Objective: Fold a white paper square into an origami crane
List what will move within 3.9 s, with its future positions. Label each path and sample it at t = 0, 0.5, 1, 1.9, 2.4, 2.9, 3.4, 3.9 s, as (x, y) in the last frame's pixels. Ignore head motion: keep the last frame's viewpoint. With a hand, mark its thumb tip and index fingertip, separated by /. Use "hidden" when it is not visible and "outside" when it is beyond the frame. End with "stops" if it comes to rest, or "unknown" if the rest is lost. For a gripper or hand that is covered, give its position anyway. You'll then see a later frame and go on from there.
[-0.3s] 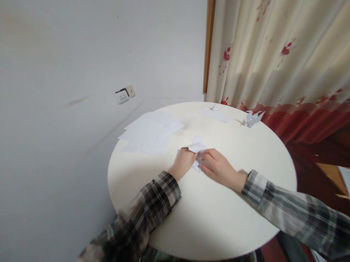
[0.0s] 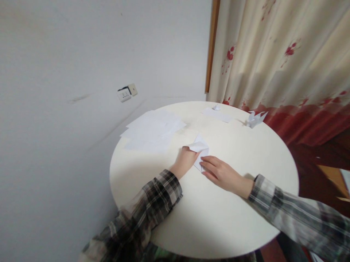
left hand: (201, 151)/(200, 152) (201, 150)/(200, 150) (201, 149)/(201, 149) (200, 151)/(200, 150) (198, 157)/(199, 158) (201, 156)/(201, 157) (202, 155)/(201, 154) (200, 156)/(200, 159)
right hand: (204, 173)/(199, 165) (205, 172)/(201, 162) (205, 172)/(201, 163) (205, 173)/(198, 165) (204, 176)/(200, 175) (204, 177)/(203, 179) stops

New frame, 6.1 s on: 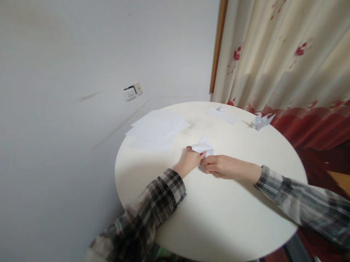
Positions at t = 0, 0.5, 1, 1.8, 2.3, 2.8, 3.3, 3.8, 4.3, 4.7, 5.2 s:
right hand: (210, 171)/(209, 177) (209, 172)/(209, 175) (209, 172)/(209, 177) (211, 171)/(206, 176) (214, 174)/(206, 176) (218, 156)/(212, 152) (214, 161)/(207, 159) (215, 161)/(207, 158) (217, 160)/(206, 156) stops

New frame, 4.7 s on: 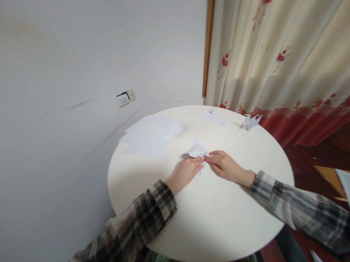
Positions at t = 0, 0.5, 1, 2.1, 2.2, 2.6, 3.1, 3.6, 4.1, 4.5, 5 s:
partly folded white origami paper: (198, 153) (198, 153) (198, 153) (202, 156) (202, 157) (201, 157) (201, 155) (201, 156) (203, 157) stops
left hand: (203, 167)/(206, 161) (203, 169)/(205, 160) (205, 173)/(205, 161) (211, 178)/(210, 167) (211, 178)/(211, 167) (211, 178)/(208, 166) (211, 177)/(210, 166) (211, 176)/(211, 167) (204, 166)/(203, 162) (201, 159)/(201, 159) (205, 155)/(204, 156)
right hand: (212, 164)/(202, 160) (213, 166)/(202, 161) (213, 166)/(202, 161) (207, 156)/(205, 150) (208, 156)/(205, 151) (208, 155)/(206, 148) (207, 155)/(204, 151) (210, 153)/(206, 152) (208, 155)/(206, 150) (206, 155)/(205, 150) (205, 156)/(206, 151)

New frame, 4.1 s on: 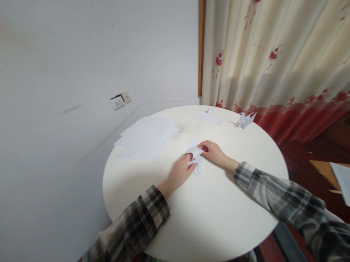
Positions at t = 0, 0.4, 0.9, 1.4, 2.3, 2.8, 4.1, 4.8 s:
partly folded white origami paper: (195, 155) (195, 156) (194, 156) (193, 154) (192, 151) (191, 157) (188, 164) (195, 161)
left hand: (195, 163)/(195, 160) (192, 157)/(192, 156) (195, 153)/(195, 153) (191, 158)/(182, 157) (190, 156)/(183, 145) (194, 145)/(198, 140) (190, 139)/(193, 140) (189, 138)/(190, 137)
right hand: (200, 153)/(198, 148) (198, 153)/(198, 148) (197, 154)/(198, 149) (203, 152)/(203, 149) (199, 147)/(203, 140) (196, 148)/(192, 142) (195, 145)/(189, 146) (193, 147)/(189, 145)

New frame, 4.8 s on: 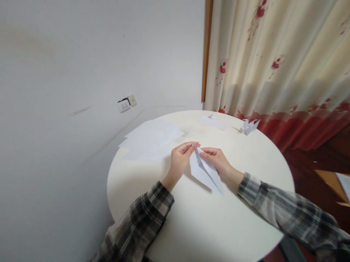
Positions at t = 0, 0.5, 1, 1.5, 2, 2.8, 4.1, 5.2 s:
partly folded white origami paper: (203, 169) (203, 169) (201, 170) (200, 170) (198, 172) (197, 172) (197, 168) (193, 170)
left hand: (197, 145)/(198, 144) (198, 145)/(199, 142) (198, 145)/(200, 144) (198, 145)/(200, 145) (197, 144)/(199, 143) (199, 145)/(201, 145) (201, 150)/(202, 150) (200, 148)/(202, 150)

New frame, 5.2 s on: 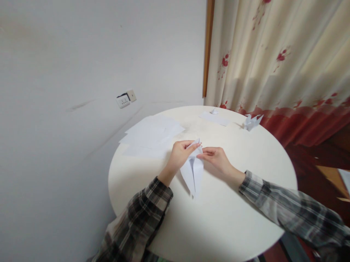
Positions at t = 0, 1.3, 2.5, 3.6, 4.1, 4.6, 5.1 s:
left hand: (200, 144)/(201, 146) (200, 146)/(203, 145) (200, 144)/(204, 145) (200, 143)/(203, 145) (200, 142)/(202, 144) (201, 144)/(201, 147) (198, 143)/(195, 151)
right hand: (197, 156)/(196, 154) (196, 156)/(197, 156) (196, 157)/(199, 160) (197, 157)/(199, 162) (196, 157)/(195, 159) (196, 157)/(196, 158) (197, 157)/(196, 155)

